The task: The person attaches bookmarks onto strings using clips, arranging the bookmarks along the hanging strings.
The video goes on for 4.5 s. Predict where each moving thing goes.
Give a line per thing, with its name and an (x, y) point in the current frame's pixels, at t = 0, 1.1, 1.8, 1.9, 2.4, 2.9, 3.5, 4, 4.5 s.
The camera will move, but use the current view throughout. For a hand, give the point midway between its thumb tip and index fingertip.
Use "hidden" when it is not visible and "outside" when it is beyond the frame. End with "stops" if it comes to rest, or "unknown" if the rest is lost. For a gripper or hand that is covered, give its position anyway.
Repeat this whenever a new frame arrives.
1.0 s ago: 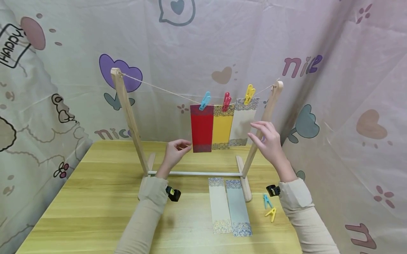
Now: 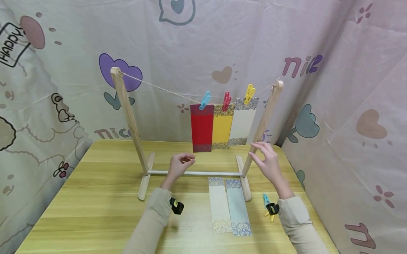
left hand: (190, 160) (198, 175) (203, 178) (204, 179) (208, 185) (211, 191) (213, 195) (214, 196) (214, 199)
right hand: (248, 150) (249, 170) (249, 181) (249, 182) (253, 190) (257, 194) (260, 199) (260, 201) (261, 203)

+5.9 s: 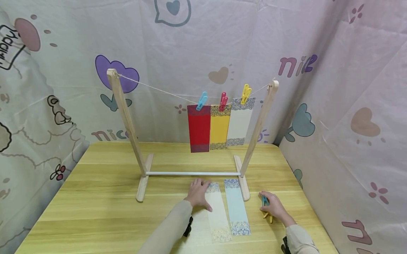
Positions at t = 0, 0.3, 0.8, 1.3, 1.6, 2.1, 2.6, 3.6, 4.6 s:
cream bookmark with patterned ends: (218, 212) (218, 212) (217, 211) (216, 211) (215, 210) (213, 205) (213, 201) (211, 197) (204, 190)
blue plastic clip: hidden (265, 201) (264, 201) (263, 201) (262, 201) (261, 197) (262, 193) (258, 185) (253, 173)
left hand: (208, 198) (207, 198) (207, 197) (209, 196) (207, 194) (206, 194) (204, 191) (204, 188) (198, 179)

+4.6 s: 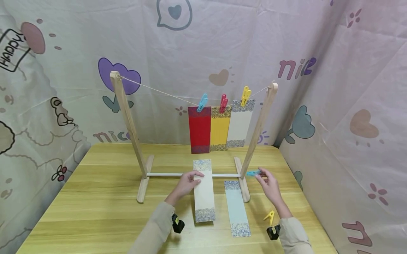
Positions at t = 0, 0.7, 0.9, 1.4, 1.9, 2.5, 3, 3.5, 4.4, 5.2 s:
cream bookmark with patterned ends: (204, 191) (197, 187) (195, 186) (191, 180) (188, 175) (183, 168) (181, 162) (177, 156) (175, 148) (176, 141)
blue plastic clip: (253, 174) (245, 164) (242, 161) (233, 154) (224, 142) (215, 130) (206, 122) (201, 111) (189, 93) (184, 95)
left hand: (198, 180) (190, 177) (188, 175) (185, 170) (181, 166) (176, 158) (174, 152) (171, 147) (169, 139) (170, 132)
right hand: (254, 173) (247, 162) (244, 161) (235, 153) (225, 141) (217, 129) (207, 120) (201, 109) (189, 90) (183, 91)

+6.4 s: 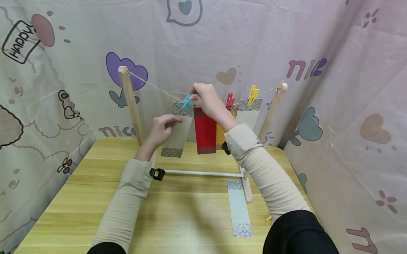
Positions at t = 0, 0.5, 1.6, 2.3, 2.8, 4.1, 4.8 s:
left hand: (173, 123) (174, 122) (165, 127) (162, 132) (163, 139) (172, 154) (179, 164)
right hand: (185, 96) (183, 94) (216, 96) (229, 110) (234, 125) (247, 150) (252, 162)

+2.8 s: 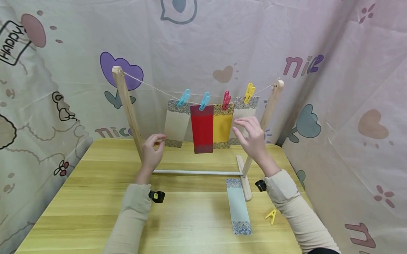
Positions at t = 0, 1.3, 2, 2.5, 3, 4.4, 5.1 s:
left hand: (160, 139) (169, 154) (177, 164) (183, 172) (186, 175) (198, 187) (209, 187)
right hand: (231, 124) (244, 149) (250, 161) (253, 170) (255, 179) (259, 200) (261, 205)

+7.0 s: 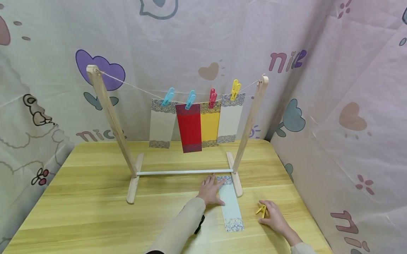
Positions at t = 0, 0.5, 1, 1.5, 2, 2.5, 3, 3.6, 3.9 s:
light blue bookmark with patterned ends: (230, 203) (228, 205) (227, 207) (227, 208) (228, 207) (228, 206) (224, 204) (216, 203) (215, 203)
yellow plastic clip: (262, 210) (262, 210) (262, 212) (262, 212) (264, 212) (262, 209) (259, 207) (253, 202) (250, 200)
left hand: (222, 193) (221, 196) (220, 196) (215, 194) (216, 194) (215, 193) (210, 186) (208, 185) (206, 186)
right hand: (256, 213) (256, 213) (256, 217) (256, 218) (256, 219) (257, 213) (256, 210) (249, 207) (246, 204)

